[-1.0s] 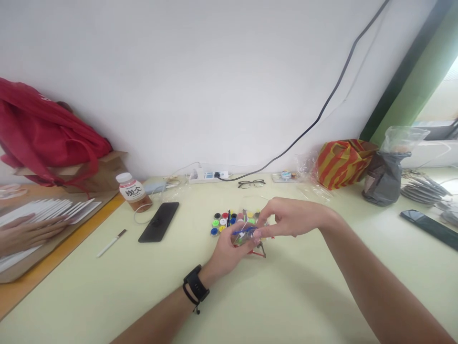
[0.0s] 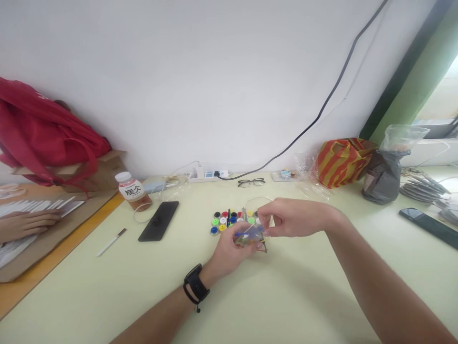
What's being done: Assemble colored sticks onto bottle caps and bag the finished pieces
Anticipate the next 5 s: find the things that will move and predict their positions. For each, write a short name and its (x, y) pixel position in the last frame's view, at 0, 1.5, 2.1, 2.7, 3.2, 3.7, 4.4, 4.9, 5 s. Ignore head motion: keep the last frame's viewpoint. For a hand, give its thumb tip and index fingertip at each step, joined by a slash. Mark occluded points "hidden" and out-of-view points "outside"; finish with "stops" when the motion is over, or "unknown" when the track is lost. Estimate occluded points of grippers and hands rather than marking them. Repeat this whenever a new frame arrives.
clear plastic bag of colored pieces: (250, 235) (251, 244) (250, 237) (249, 232) (248, 231) (246, 230) (243, 230) stops
blue bottle cap with blue stick: (252, 232) (254, 238) (253, 226) (256, 206) (246, 207) (244, 209) (239, 212) (241, 215) (242, 215)
left hand: (263, 245)/(258, 232) (253, 227)/(257, 225) (241, 218)/(245, 217) (238, 217)/(242, 217) (236, 217)/(240, 215) (235, 217)/(237, 217) (229, 216)/(233, 216) (230, 218)/(234, 219) (230, 218)/(228, 208)
right hand: (268, 235)/(271, 233) (265, 255)/(266, 244) (265, 243)/(261, 234) (267, 196)/(257, 196) (261, 196)/(255, 198) (257, 199)/(251, 197) (251, 208)/(251, 215) (256, 218)/(254, 227) (257, 217)/(254, 226)

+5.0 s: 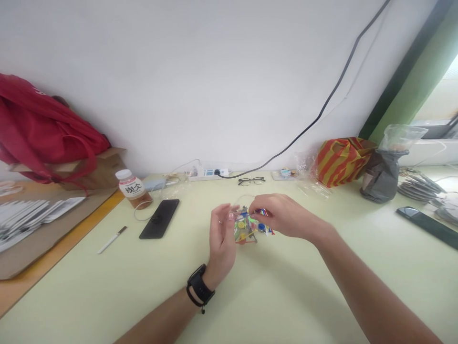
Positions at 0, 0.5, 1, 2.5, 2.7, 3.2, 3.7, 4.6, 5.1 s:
clear plastic bag of colored pieces: (244, 226) (252, 231) (251, 232) (250, 245) (251, 244) (247, 249) (251, 242) (254, 238) (255, 247)
blue bottle cap with blue stick: (244, 213) (251, 219) (251, 216) hidden hidden hidden hidden hidden hidden
left hand: (232, 215)/(230, 206) (247, 221)/(253, 206) (245, 222)/(247, 220) (244, 227)/(246, 230) (243, 229)/(246, 231) (240, 229)/(243, 230) (246, 233)/(243, 204) (254, 224)/(259, 221) (253, 222)/(259, 225)
right hand: (258, 215)/(256, 223) (263, 218)/(253, 225) (262, 208)/(254, 214) (260, 234)/(255, 236) (258, 244)/(257, 247) (258, 250)/(258, 253) (261, 239)/(258, 243) (258, 234)/(258, 214) (255, 234)/(254, 228)

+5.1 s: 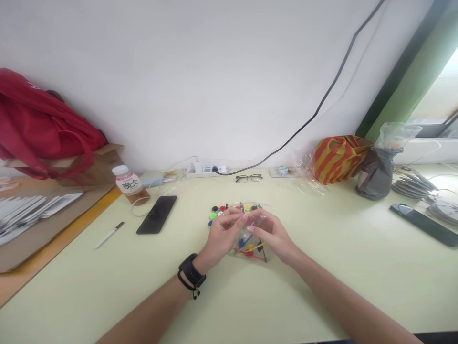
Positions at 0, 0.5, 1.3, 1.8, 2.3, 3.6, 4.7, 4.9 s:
left hand: (248, 218)/(253, 221) (245, 214)/(247, 219) (242, 212)/(246, 216) (247, 215)/(250, 216) (235, 209)/(242, 212) (236, 213)/(236, 212) (238, 212)/(237, 212) (239, 215)/(239, 211)
right hand: (249, 229)/(249, 224) (251, 234)/(256, 237) (251, 226)/(255, 228) (255, 231)/(261, 235) (253, 227)/(254, 228) (266, 213)/(261, 213) (260, 214)/(259, 216) (261, 213)/(260, 216)

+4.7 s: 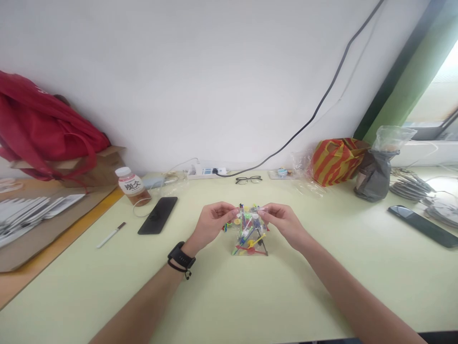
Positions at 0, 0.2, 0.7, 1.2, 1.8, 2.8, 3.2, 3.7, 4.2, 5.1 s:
clear plastic bag of colored pieces: (250, 235) (250, 235) (249, 235) (248, 236) (249, 233) (247, 233) (246, 231) (246, 226) (245, 237) (249, 253)
left hand: (238, 213)/(237, 212) (239, 215)/(239, 211) (238, 215)/(238, 213) (240, 213)/(240, 211) (237, 211)/(240, 207) (236, 215)/(238, 214) (237, 217)/(239, 209) (235, 215)/(238, 217) (241, 219)/(241, 224) (251, 230)/(249, 238)
right hand: (259, 214)/(258, 217) (260, 213)/(259, 216) (262, 213)/(259, 213) (260, 214)/(259, 215) (265, 214)/(259, 211) (264, 215)/(259, 214) (261, 215)/(257, 210) (264, 215)/(257, 215) (256, 222)/(251, 220) (257, 231)/(262, 238)

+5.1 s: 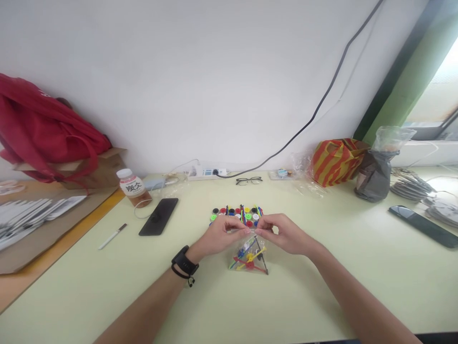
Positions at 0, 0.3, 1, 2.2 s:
clear plastic bag of colored pieces: (250, 254) (247, 251) (246, 242) (295, 234)
left hand: (251, 231)/(250, 239) (249, 228)/(248, 233) (248, 223)/(249, 226) (252, 233)/(248, 241)
right hand: (257, 232)/(263, 239) (254, 232)/(259, 235) (259, 227)/(262, 231) (302, 219)/(305, 223)

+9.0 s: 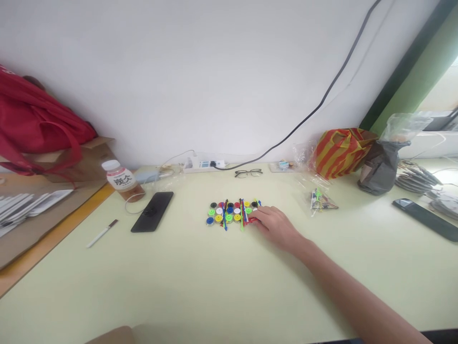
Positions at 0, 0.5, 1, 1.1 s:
red bottle cap: (251, 220) (256, 221) (264, 206) (262, 208)
right hand: (256, 220)/(250, 222) (259, 222)/(254, 223) (263, 207)/(263, 211) (260, 209)/(261, 213)

